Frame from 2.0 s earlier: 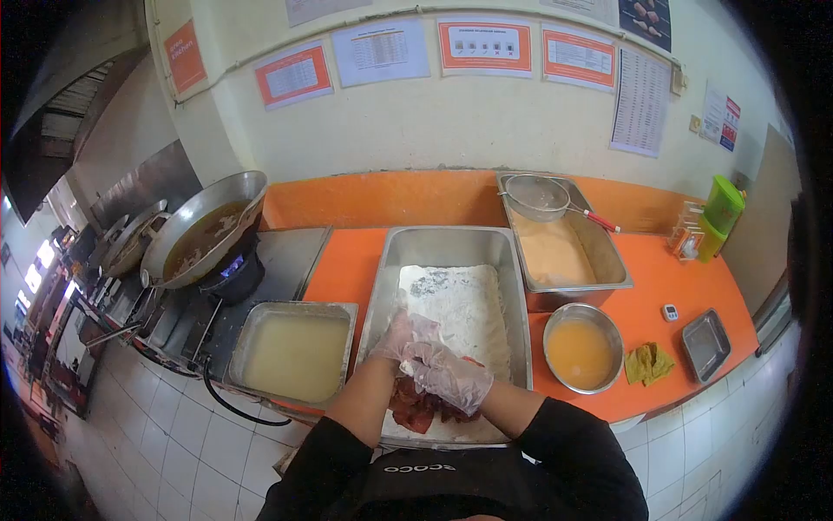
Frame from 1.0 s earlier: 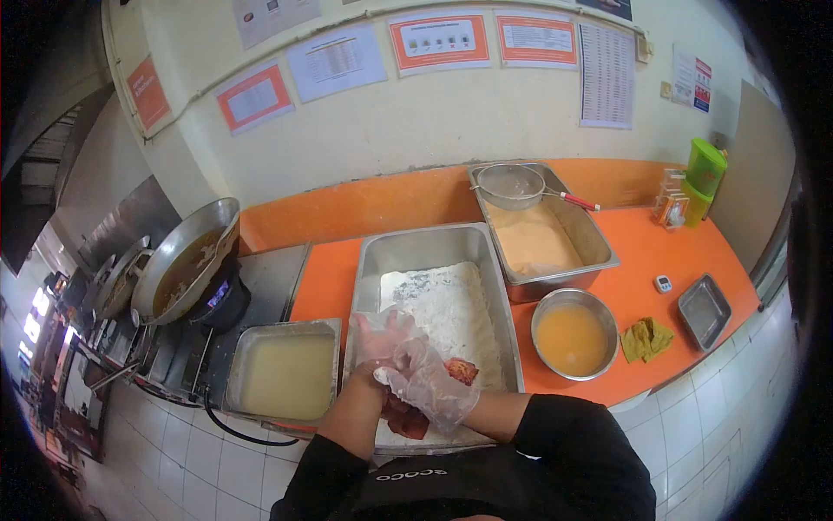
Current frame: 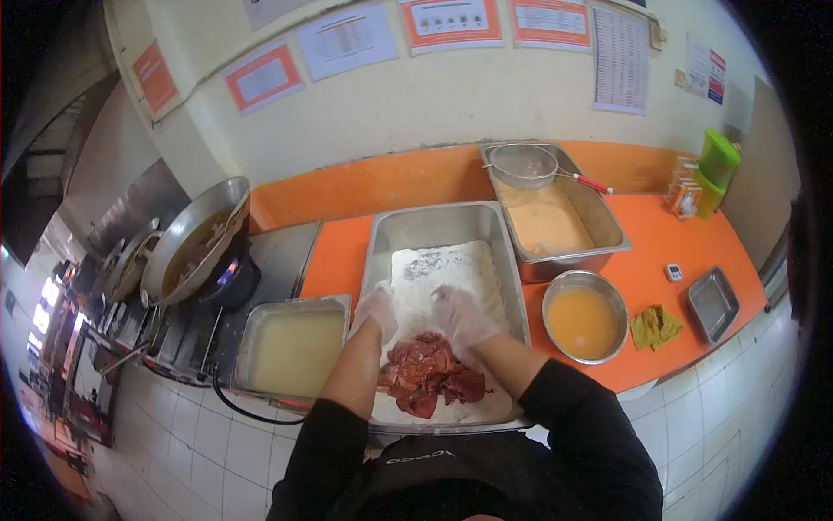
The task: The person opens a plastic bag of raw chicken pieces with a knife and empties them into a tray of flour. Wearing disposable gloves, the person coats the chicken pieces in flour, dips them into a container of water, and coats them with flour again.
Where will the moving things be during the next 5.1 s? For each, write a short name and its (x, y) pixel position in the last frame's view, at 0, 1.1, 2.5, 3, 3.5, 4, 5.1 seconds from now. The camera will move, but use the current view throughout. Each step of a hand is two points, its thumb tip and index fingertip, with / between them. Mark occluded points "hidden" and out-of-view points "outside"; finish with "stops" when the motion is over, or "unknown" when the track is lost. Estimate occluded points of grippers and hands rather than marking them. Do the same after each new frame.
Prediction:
pile of raw chicken pieces: (429, 374) (440, 376) (419, 347) (423, 348) (423, 323) (423, 326) (437, 313)
left hand: (391, 295)/(392, 296) (407, 362)/(414, 353) (415, 372)/(397, 356) (436, 401)/(436, 404) (415, 350)/(406, 330) (436, 400)/(434, 395) (429, 321)/(418, 296)
right hand: (433, 304)/(430, 307) (443, 342)/(430, 339) (461, 348)/(458, 359) (424, 373)/(419, 389) (448, 326)/(453, 324) (412, 392)/(414, 393) (444, 325)/(450, 321)

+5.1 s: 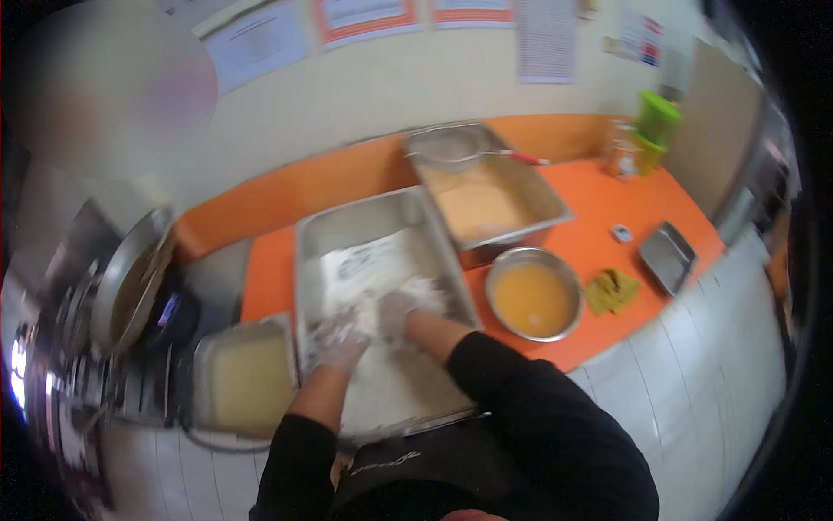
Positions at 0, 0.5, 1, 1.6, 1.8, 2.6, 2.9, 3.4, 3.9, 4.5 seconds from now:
pile of raw chicken pieces: (377, 319) (382, 336) (385, 349) (398, 349) (393, 355) (388, 354) (387, 361) (370, 341) (379, 351) (364, 338)
left hand: (373, 326)/(357, 302) (368, 331)/(357, 331) (393, 374)/(389, 363) (360, 343)/(354, 336) (378, 356)/(364, 351) (378, 404)/(363, 387) (391, 395)/(391, 390) (372, 367)/(362, 348) (381, 403)/(378, 394) (369, 366)/(365, 353)
right hand: (389, 328)/(395, 322) (387, 291)/(387, 286) (408, 369)/(405, 362) (391, 299)/(384, 299) (375, 328)/(366, 329) (404, 334)/(395, 340) (400, 366)/(389, 370) (372, 328)/(368, 318) (409, 390)/(409, 398) (402, 353)/(395, 350)

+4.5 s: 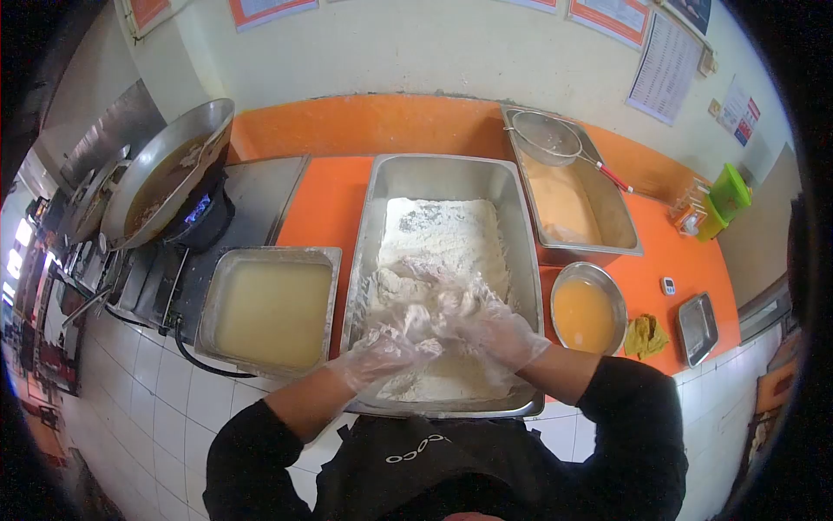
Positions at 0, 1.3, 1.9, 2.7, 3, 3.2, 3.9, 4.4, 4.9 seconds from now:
pile of raw chicken pieces: (429, 306) (439, 305) (434, 304) (433, 322) (437, 329) (437, 328) (440, 327) (438, 322) (433, 321)
left hand: (423, 336)/(421, 320) (425, 310)/(414, 308) (442, 309)/(441, 302) (427, 300)/(418, 292) (433, 297)/(429, 287) (428, 304)/(416, 285) (430, 341)/(427, 334) (420, 334)/(422, 324) (438, 339)/(444, 324)
right hand: (469, 335)/(460, 330) (466, 284)/(460, 280) (454, 307)/(450, 304) (444, 296)/(448, 290) (454, 249)/(454, 236) (435, 303)/(432, 291) (468, 260)/(463, 258) (445, 277)/(442, 267) (416, 256)/(418, 244)

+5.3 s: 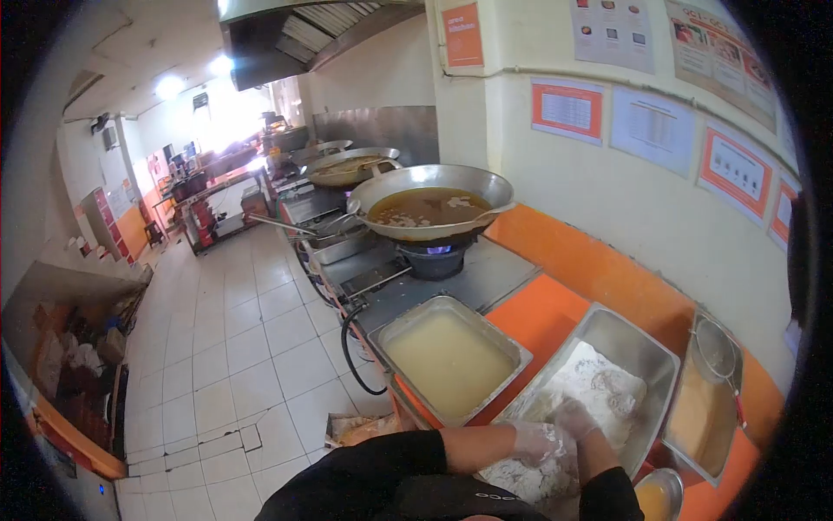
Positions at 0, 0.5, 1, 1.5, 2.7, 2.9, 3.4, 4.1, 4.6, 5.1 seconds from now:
round floured chicken piece: hidden (605, 386) (625, 403) stops
left hand: (552, 458)/(555, 455) (571, 401)/(581, 395) (538, 405)/(547, 396) (548, 431)/(539, 415) (537, 441)/(537, 431) (542, 445)/(540, 428) (555, 450)/(547, 433) (545, 458)/(543, 430) (555, 457)/(553, 431) (543, 448)/(541, 431)
right hand: (545, 416)/(550, 404) (594, 400)/(597, 396) (572, 438)/(572, 437) (559, 435)/(555, 434) (550, 423)/(557, 420) (567, 425)/(571, 421) (541, 417)/(549, 411) (584, 420)/(585, 414) (591, 446)/(597, 441) (585, 451)/(590, 447)

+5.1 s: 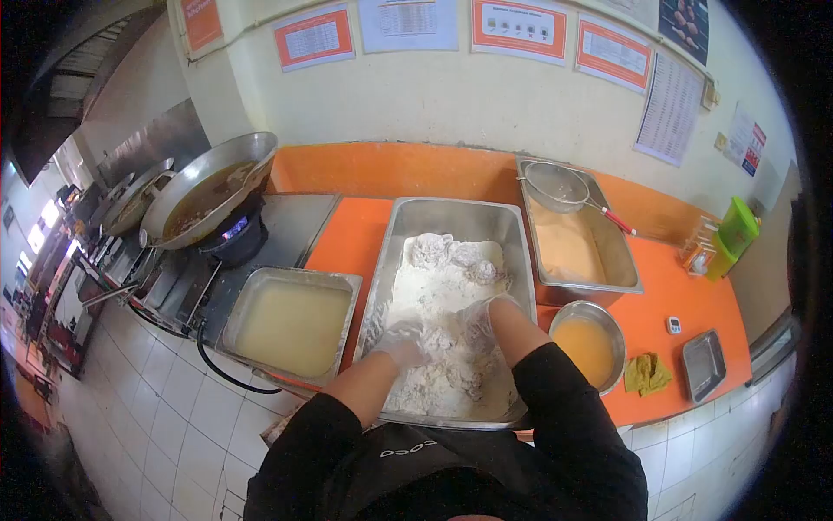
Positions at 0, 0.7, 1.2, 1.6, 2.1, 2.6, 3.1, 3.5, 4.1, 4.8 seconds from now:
pile of raw chicken pieces: (445, 358) (446, 281) (447, 269) (447, 269) (451, 265) (447, 265) (447, 265) (447, 265) (447, 265) (436, 267)
left hand: (427, 352)/(415, 338) (436, 302)/(410, 289) (414, 377)/(412, 369) (418, 328)/(414, 312) (446, 302)/(425, 274) (446, 399)/(447, 385) (428, 351)/(424, 332) (426, 294)/(422, 282) (422, 316)/(410, 307) (431, 316)/(419, 303)
right hand: (471, 333)/(474, 326) (471, 300)/(471, 286) (476, 356)/(476, 351) (475, 357)/(479, 351) (482, 279)/(490, 273) (470, 369)/(472, 362) (485, 344)/(491, 337) (445, 331)/(444, 324) (460, 313)/(464, 312) (460, 259)/(473, 252)

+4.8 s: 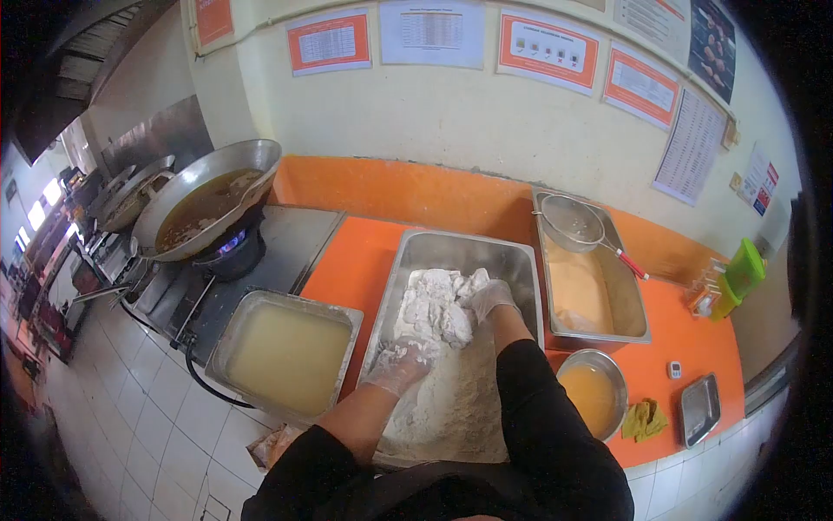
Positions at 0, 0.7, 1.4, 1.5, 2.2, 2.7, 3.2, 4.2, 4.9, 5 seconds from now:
pile of raw chicken pieces: (442, 306) (452, 302) (461, 301) stops
large floured chicken piece: hidden hidden hidden hidden (432, 357) (455, 378) (450, 377) (436, 387) hidden hidden
left hand: (435, 361)/(422, 345) (424, 342)/(420, 324) (418, 335)/(421, 330) (416, 338)/(419, 331) (435, 327)/(428, 320) (414, 354)/(408, 350) (426, 337)/(409, 332) (435, 340)/(424, 328) (424, 356)/(424, 343) (429, 360)/(430, 349)
right hand: (468, 299)/(482, 291) (450, 321)/(460, 320) (478, 339)/(480, 333) (482, 345)/(481, 339) (483, 357)/(487, 352) (443, 379)/(443, 375) (448, 392)/(448, 391) (454, 386)/(451, 384) (491, 354)/(492, 351) (486, 358)/(491, 352)

